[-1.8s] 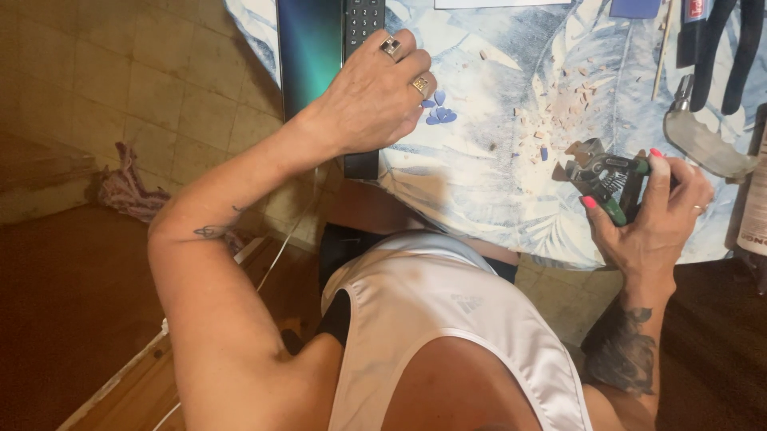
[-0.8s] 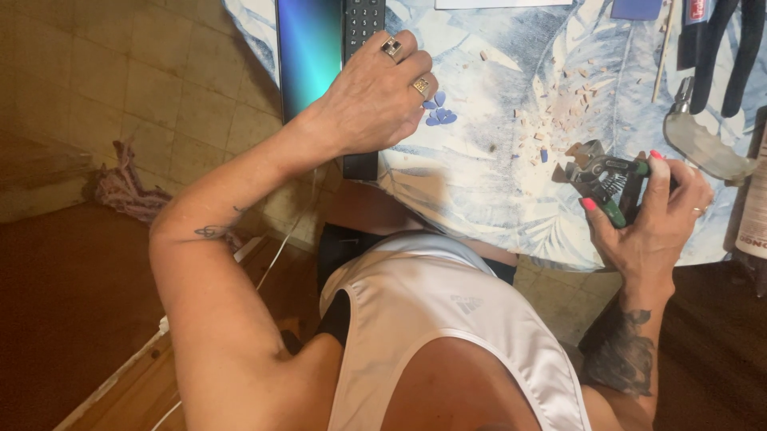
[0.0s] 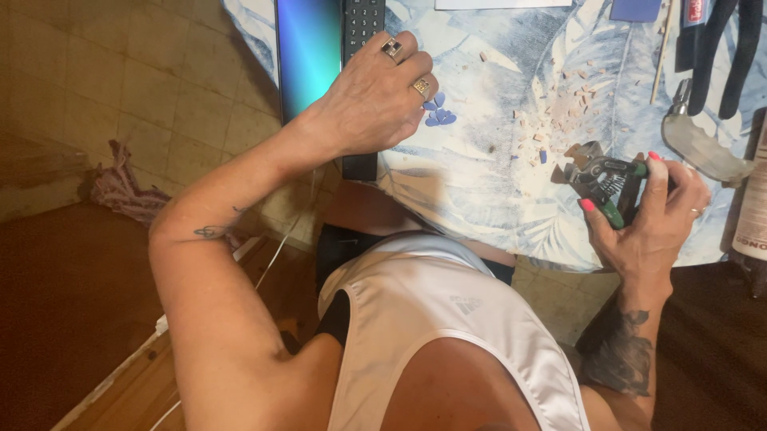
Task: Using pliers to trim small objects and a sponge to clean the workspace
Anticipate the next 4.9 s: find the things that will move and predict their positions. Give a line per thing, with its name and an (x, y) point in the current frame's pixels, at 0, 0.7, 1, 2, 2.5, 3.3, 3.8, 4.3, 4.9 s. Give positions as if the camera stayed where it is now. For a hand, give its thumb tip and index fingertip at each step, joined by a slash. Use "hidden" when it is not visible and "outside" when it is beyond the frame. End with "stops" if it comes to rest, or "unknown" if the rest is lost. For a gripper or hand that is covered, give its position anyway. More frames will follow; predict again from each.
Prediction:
green-handled tile nippers: (600, 178) (600, 179) (600, 179) (599, 180) (608, 191) (670, 225) (673, 224) (668, 221) (642, 215)
small blue tile piece: (543, 156) (543, 156) (543, 156) (543, 156) (543, 156) (543, 156) (543, 156) (583, 164) (546, 183)
left hand: (422, 106)/(421, 83) (423, 107)/(421, 84) (423, 103)/(421, 85) (416, 105)/(409, 69) (439, 114)/(430, 91) (545, 168)/(543, 146) (560, 163)/(552, 134) (616, 173)/(572, 178) (552, 184)/(539, 192)
right hand: (586, 203)/(650, 160) (585, 203)/(650, 160) (586, 204)/(649, 160) (585, 205)/(649, 162) (592, 216)/(657, 177) (647, 247)/(739, 209) (651, 250)/(738, 205) (648, 245)/(735, 211) (620, 240)/(702, 205)

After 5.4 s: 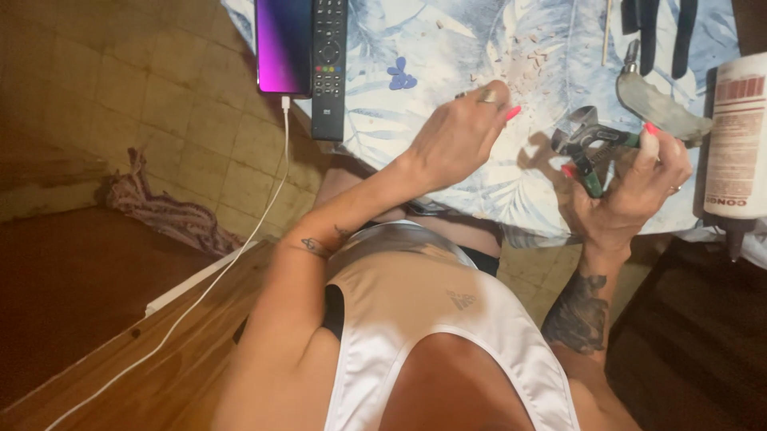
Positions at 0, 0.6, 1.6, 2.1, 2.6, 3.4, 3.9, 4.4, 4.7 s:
green-handled tile nippers: (586, 142) (598, 152) (658, 173) (651, 168) (650, 168) (673, 193) (602, 177) (573, 165) (559, 158)
small blue tile piece: hidden hidden (538, 116) (529, 114) (526, 120) (533, 134) (541, 160) (519, 151) (510, 149)
left hand: (511, 113)/(500, 116) (512, 61)/(514, 67) (533, 121)/(541, 108) (524, 119)/(538, 103) (522, 127)/(534, 104) (528, 137)/(537, 123) (530, 160)/(542, 138) (506, 146)/(517, 126) (499, 142)/(514, 124)
right hand: (571, 166)/(646, 130) (579, 176)/(665, 136) (626, 199)/(705, 151) (616, 193)/(698, 146) (613, 187)/(698, 143) (642, 189)/(706, 181) (538, 163)/(565, 161) (518, 152)/(541, 148) (513, 153)/(526, 144)

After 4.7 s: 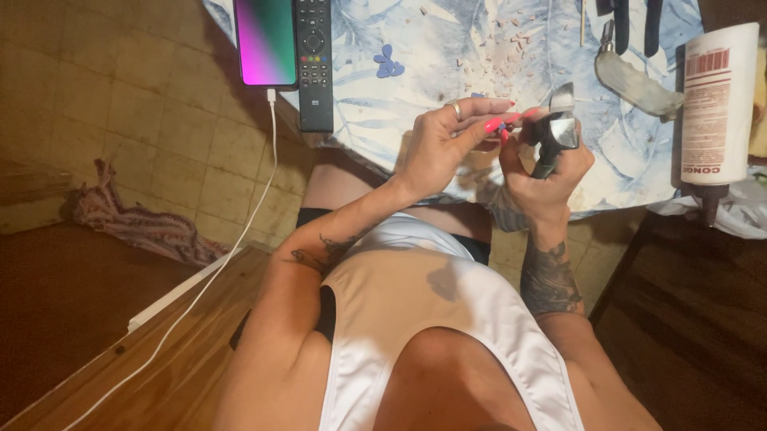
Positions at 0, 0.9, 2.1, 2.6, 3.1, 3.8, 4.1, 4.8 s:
green-handled tile nippers: (554, 132) (564, 137) (632, 100) (630, 98) (603, 101) (615, 99) (622, 100) (461, 181)
small blue tile piece: (505, 127) (499, 133) (489, 115) stops
left hand: (494, 120)/(508, 102) (490, 124)/(498, 143) (446, 65)/(456, 59) (479, 78)/(482, 77) (487, 102)/(496, 101) (478, 84)/(493, 72) (461, 87)/(472, 81) (542, 222)/(540, 130)
right hand: (508, 130)/(521, 120) (500, 136)/(524, 126) (566, 130)/(569, 121) (564, 130)/(569, 117) (547, 137)/(554, 119) (559, 133)/(563, 117) (564, 133)/(565, 116) (478, 196)/(513, 147)

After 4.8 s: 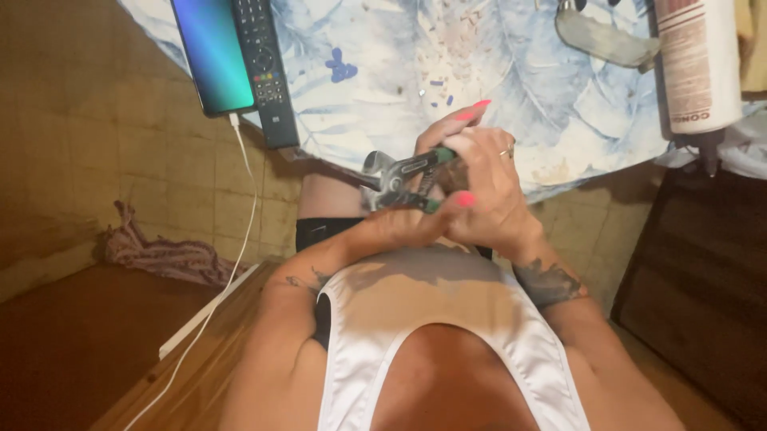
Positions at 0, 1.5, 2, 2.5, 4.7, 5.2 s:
green-handled tile nippers: (405, 180) (354, 132) (357, 134) (353, 132) (372, 126) (357, 144)
yellow sponge cloth: (754, 54) (754, 54) (754, 54) (754, 54) (754, 54) (727, 23)
left hand: (483, 210)/(472, 115) (368, 153)/(409, 138) (373, 155)/(405, 136) (365, 153)/(403, 136) (388, 152)/(418, 127) (378, 171)/(410, 155)
right hand: (432, 190)/(453, 136) outside unknown

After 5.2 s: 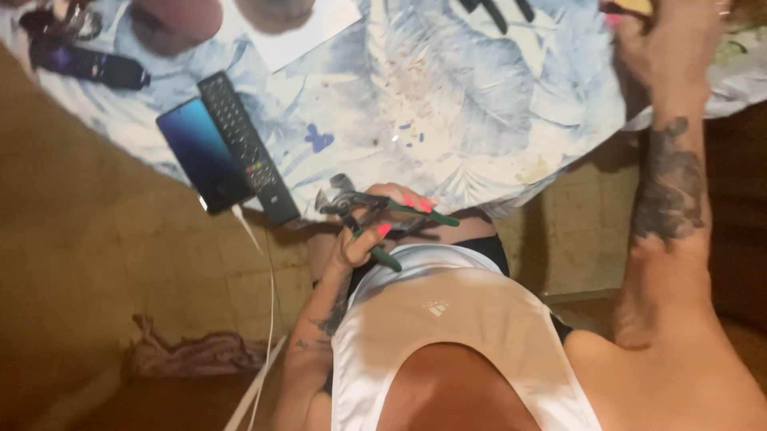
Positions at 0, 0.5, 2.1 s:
green-handled tile nippers: (360, 207) (328, 299) (324, 303)
yellow sponge cloth: (635, 7) (408, 109) (347, 58)
left hand: (384, 225)/(408, 203) (314, 321)/(389, 300) (330, 328)/(378, 297)
right hand: (619, 18)/outside (455, 132)/(429, 92) (394, 45)/(405, 50)

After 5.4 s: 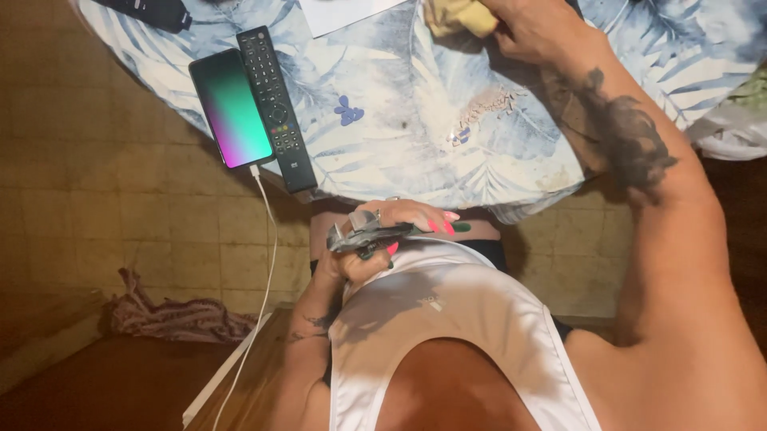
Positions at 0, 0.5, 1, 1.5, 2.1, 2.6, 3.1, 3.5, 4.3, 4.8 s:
green-handled tile nippers: (376, 235) (316, 223) (288, 198) (322, 179) (386, 144) (392, 143) (399, 142) (397, 145) (376, 224) (326, 230)
yellow sponge cloth: (458, 17) (478, 104) (435, 114) (537, 58) (518, 72) (562, 80) (548, 104) (536, 123) (449, 128) (515, 147)
left hand: (396, 252)/(433, 231) (346, 227)/(378, 215) (325, 206)/(363, 205) (358, 186)/(383, 188) (411, 172)/(437, 150) (421, 170)/(440, 153) (426, 174)/(446, 153) (424, 180)/(445, 158) (376, 240)/(433, 239) (357, 241)/(396, 241)
right hand: (494, 33)/(480, 14) (502, 128)/(496, 79) (442, 149)/(441, 112) (536, 76)/(550, 51) (509, 101)/(523, 65) (550, 97)/(557, 69) unknown

